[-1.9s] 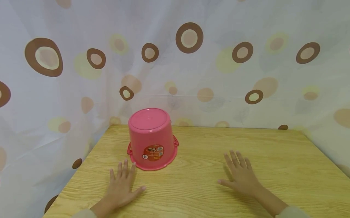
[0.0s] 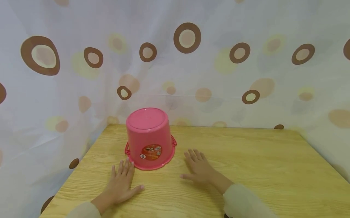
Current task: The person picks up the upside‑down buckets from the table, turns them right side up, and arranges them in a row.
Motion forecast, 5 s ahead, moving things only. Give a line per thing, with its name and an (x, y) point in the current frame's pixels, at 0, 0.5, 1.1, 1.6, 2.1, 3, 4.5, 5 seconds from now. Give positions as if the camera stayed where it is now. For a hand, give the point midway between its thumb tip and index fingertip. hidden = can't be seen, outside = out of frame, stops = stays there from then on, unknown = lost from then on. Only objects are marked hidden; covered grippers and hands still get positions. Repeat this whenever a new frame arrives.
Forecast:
pink plastic bucket: (150, 139) (150, 139) (150, 139) (150, 139) (150, 139) hidden (155, 140) (157, 141)
right hand: (187, 161) (179, 162) (173, 164) stops

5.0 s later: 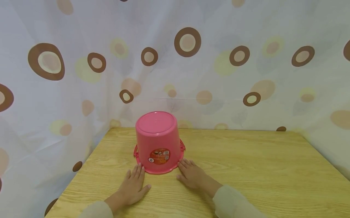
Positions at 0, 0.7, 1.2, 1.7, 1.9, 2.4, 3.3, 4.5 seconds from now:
pink plastic bucket: (159, 143) (161, 143) (162, 143) (164, 143) (164, 143) (167, 143) (170, 143) (177, 143)
right hand: (182, 167) (184, 167) (185, 167) (187, 167) (188, 167) (190, 167) (193, 168) (199, 169)

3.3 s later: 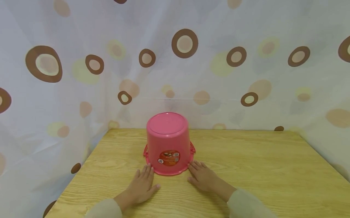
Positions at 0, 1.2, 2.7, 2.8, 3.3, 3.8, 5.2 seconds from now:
pink plastic bucket: (168, 144) (175, 144) (177, 144) (178, 144) (181, 144) (185, 144) hidden
right hand: (192, 169) (198, 170) (200, 169) (201, 169) (204, 169) (207, 170) unknown

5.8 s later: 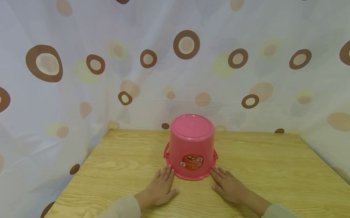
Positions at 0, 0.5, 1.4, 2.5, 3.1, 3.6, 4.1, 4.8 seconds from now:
pink plastic bucket: (191, 147) (195, 148) (201, 148) stops
right hand: (213, 175) (217, 175) (223, 176) (224, 172) (231, 165) (227, 163) stops

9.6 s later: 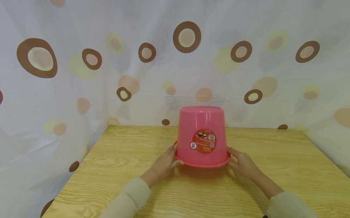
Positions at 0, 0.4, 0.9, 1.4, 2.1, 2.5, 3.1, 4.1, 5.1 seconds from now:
pink plastic bucket: (202, 137) (202, 135) (200, 132) (201, 129) (200, 126) (199, 125) (198, 126) (202, 136) (202, 136)
left hand: (185, 150) (185, 149) (182, 147) (181, 145) (180, 144) (180, 142) (178, 142) (177, 133) (177, 127)
right hand: (227, 152) (227, 150) (225, 148) (224, 147) (226, 145) (226, 143) (227, 141) (230, 129) (233, 124)

